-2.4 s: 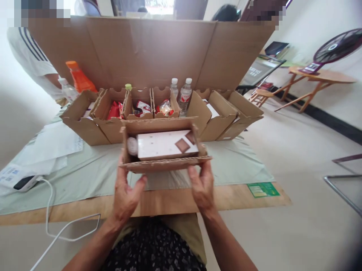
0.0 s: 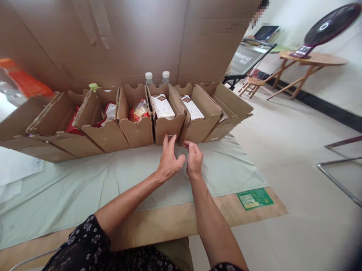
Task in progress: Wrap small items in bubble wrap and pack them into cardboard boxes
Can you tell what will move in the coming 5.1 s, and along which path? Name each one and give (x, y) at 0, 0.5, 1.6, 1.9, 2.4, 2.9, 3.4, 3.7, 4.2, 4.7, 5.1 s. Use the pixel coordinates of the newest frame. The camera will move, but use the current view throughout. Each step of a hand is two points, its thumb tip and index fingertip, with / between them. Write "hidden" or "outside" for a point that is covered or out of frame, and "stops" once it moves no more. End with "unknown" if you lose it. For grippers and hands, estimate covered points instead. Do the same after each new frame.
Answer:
cardboard box with white carton: (166, 117) (162, 104) stops
cardboard box with rice cracker bag: (137, 118) (137, 118) (171, 197) (150, 153) (146, 141) stops
bubble wrap sheet: (17, 166) (17, 166) (17, 166) (17, 166) (17, 166) (17, 166) outside (103, 194) (123, 208) (131, 214) (136, 199)
left hand: (182, 157)/(176, 136) (126, 201)/(132, 188) (128, 234)/(125, 194) (122, 178)/(116, 158) (104, 188)/(105, 175) (92, 205)/(96, 193) (82, 200)/(79, 188) (79, 208)/(65, 193) (95, 230)/(98, 232) (95, 218)/(100, 213) (104, 208)/(109, 205)
right hand: (191, 142)/(184, 143) (151, 135)/(152, 120) (195, 218)/(207, 208) (174, 171)/(182, 157) (153, 193)/(155, 185) (51, 180)/(48, 184) (33, 190)/(24, 189) (133, 204)/(127, 206) (144, 228)/(139, 210) (150, 234)/(143, 227) (154, 207)/(157, 194)

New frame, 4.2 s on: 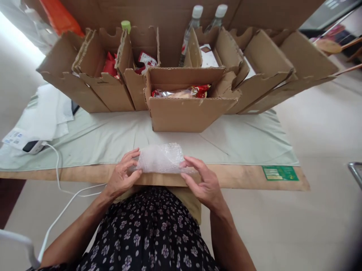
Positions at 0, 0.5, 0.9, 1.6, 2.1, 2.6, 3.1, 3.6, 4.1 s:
bubble wrap sheet: (161, 159) (172, 161) (168, 155) (173, 155) (161, 159) (157, 159) (151, 150) (155, 155) (158, 150)
left hand: (139, 169)/(141, 171) (145, 158)/(145, 157) (143, 156)/(146, 156) (153, 147)/(147, 139) (143, 144)/(142, 134) (165, 191)/(168, 176) (152, 163)/(150, 147) (149, 163)/(154, 155) (146, 158)/(143, 145)
right hand: (184, 174)/(184, 159) (197, 176)/(192, 170) (186, 163)/(188, 155) (193, 160)/(204, 151) (176, 172)/(182, 155) (172, 167)/(177, 155) (165, 171)/(156, 162) (160, 163)/(157, 157) (160, 155)/(157, 148)

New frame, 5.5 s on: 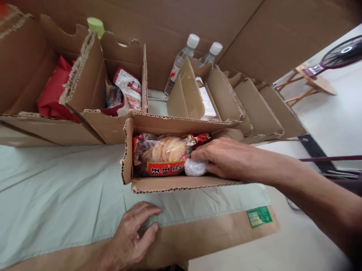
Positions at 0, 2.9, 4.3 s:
cardboard box with rice cracker bag: (181, 154) (173, 167) (167, 124)
bubble wrap sheet: (195, 166) (200, 193) (155, 141)
right hand: (198, 147)/(204, 152) (206, 218)/(213, 195) (174, 167)/(179, 167)

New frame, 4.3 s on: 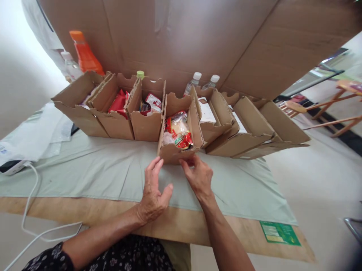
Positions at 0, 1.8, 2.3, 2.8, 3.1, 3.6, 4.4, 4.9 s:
cardboard box with rice cracker bag: (180, 132) (180, 102) stops
cardboard box with dark red and white pouch: (148, 110) (180, 179) (192, 146) (195, 142) stops
bubble wrap strip: (50, 128) (50, 128) (50, 128) (50, 128) (50, 128) (43, 136) (154, 184) (157, 189)
left hand: (168, 181)/(162, 158) (135, 194)/(126, 168) (154, 176)/(150, 153) (124, 185)/(130, 175) (128, 187)/(133, 173) (125, 185)/(130, 174) (134, 193)/(140, 186) (137, 196)/(140, 187)
right hand: (182, 159)/(186, 161) (206, 223)/(218, 196) (204, 174)/(211, 163) (123, 170)/(119, 170) (61, 149)/(54, 149) (46, 143)/(38, 147) (232, 189)/(232, 182) (191, 200)/(187, 194)

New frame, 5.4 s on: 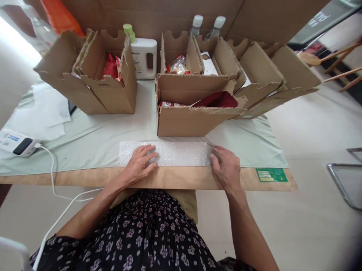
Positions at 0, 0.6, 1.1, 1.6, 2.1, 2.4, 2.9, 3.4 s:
bubble wrap strip: (167, 154) (158, 167) (144, 157) (141, 142) (138, 151) (138, 151) (143, 153) (145, 154)
left hand: (152, 161)/(157, 154) (121, 141)/(125, 139) (133, 163)/(138, 152) (131, 155)/(130, 139) (136, 178)/(140, 170) (132, 165)/(136, 157) (131, 164)/(135, 159) (131, 167)/(133, 159)
right hand: (211, 153)/(209, 148) (189, 176)/(190, 162) (159, 177)/(155, 174) (155, 164)/(148, 154) (149, 167)/(142, 167) (149, 165)/(144, 159) (147, 163)/(143, 156) (145, 157)/(143, 152)

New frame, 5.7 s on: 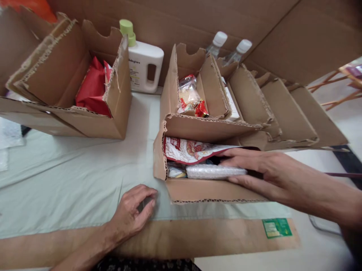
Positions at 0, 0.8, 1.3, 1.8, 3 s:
bubble wrap strip: (216, 172) (215, 169) (226, 156) (215, 170) (224, 197)
left hand: (152, 199)/(158, 198) (151, 198)/(158, 197) (151, 198)/(157, 196) (151, 198)/(157, 196) (145, 218)/(153, 211)
right hand: (227, 172)/(215, 168) (234, 166)/(229, 167) (252, 159)/(255, 164) (243, 169)/(239, 173) (200, 266)/(182, 263)

